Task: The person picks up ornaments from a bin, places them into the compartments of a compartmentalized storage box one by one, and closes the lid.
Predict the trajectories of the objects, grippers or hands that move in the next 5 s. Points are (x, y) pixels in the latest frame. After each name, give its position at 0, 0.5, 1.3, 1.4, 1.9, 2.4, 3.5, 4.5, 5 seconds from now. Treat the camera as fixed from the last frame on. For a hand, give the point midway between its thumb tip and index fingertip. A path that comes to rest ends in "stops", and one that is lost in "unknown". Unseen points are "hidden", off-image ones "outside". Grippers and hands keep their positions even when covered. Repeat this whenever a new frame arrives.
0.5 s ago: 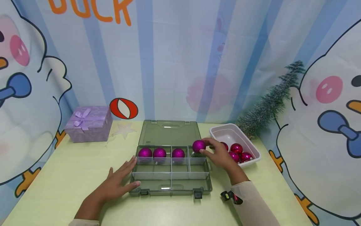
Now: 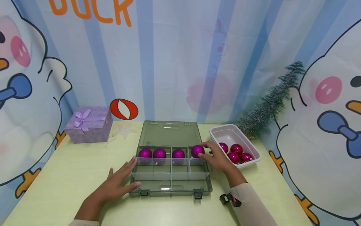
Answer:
shiny magenta ornament ball: (223, 148) (223, 148) (223, 148) (223, 148) (223, 148) (223, 148) (223, 148) (226, 138) (227, 133)
right hand: (197, 146) (197, 149) (196, 149) (196, 149) (204, 142) (218, 136) (220, 143) (223, 134) (225, 128)

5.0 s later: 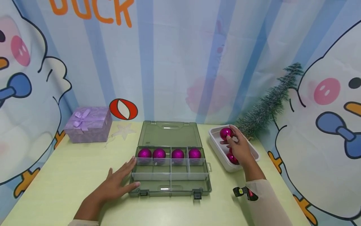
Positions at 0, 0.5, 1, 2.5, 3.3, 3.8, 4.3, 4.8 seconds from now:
shiny magenta ornament ball: (226, 134) (218, 140) (206, 143) (175, 154) (153, 159) (147, 163) (143, 167) (142, 168)
right hand: (224, 129) (212, 136) (201, 140) (175, 151) (154, 155) (149, 159) (145, 161) (146, 161)

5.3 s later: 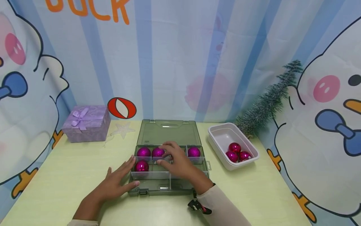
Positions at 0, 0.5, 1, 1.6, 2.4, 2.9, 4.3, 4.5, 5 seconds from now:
shiny magenta ornament ball: (232, 156) (232, 156) (232, 156) (232, 156) (232, 156) (232, 156) (230, 153) (230, 150) (231, 143)
right hand: (159, 151) (176, 147) (190, 146) (208, 143) (226, 139) (225, 144) (224, 150) (225, 146) (229, 138)

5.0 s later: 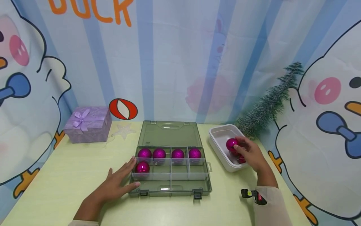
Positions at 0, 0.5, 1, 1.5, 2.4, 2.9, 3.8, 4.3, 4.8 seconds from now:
shiny magenta ornament ball: (232, 144) (234, 142) (234, 139) (225, 140) (203, 144) (186, 147) (167, 156) (164, 162) (163, 164)
right hand: (230, 139) (230, 137) (229, 135) (222, 137) (200, 141) (183, 144) (166, 151) (163, 158) (163, 159)

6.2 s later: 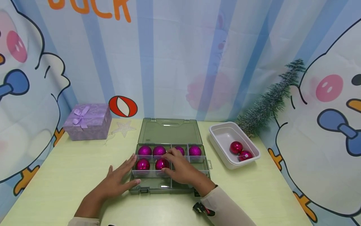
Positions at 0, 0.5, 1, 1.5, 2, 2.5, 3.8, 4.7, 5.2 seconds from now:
shiny crimson ornament ball: (236, 148) (236, 148) (236, 148) (236, 148) (236, 148) (235, 147) (234, 147) (233, 134) (226, 135)
right hand: (163, 160) (169, 155) (191, 145) (211, 139) (224, 137) (230, 136) (227, 142) (230, 129) (225, 132)

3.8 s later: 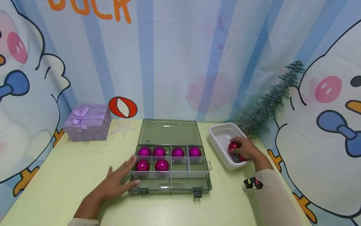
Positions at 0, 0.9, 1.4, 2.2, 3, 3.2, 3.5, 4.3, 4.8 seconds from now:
shiny crimson ornament ball: (234, 148) (233, 135) (226, 136) (205, 143) (189, 150) (186, 152) (184, 156) (181, 162) (181, 164)
right hand: (226, 143) (230, 130) (224, 133) (204, 139) (188, 146) (185, 149) (184, 152) (181, 158) (181, 158)

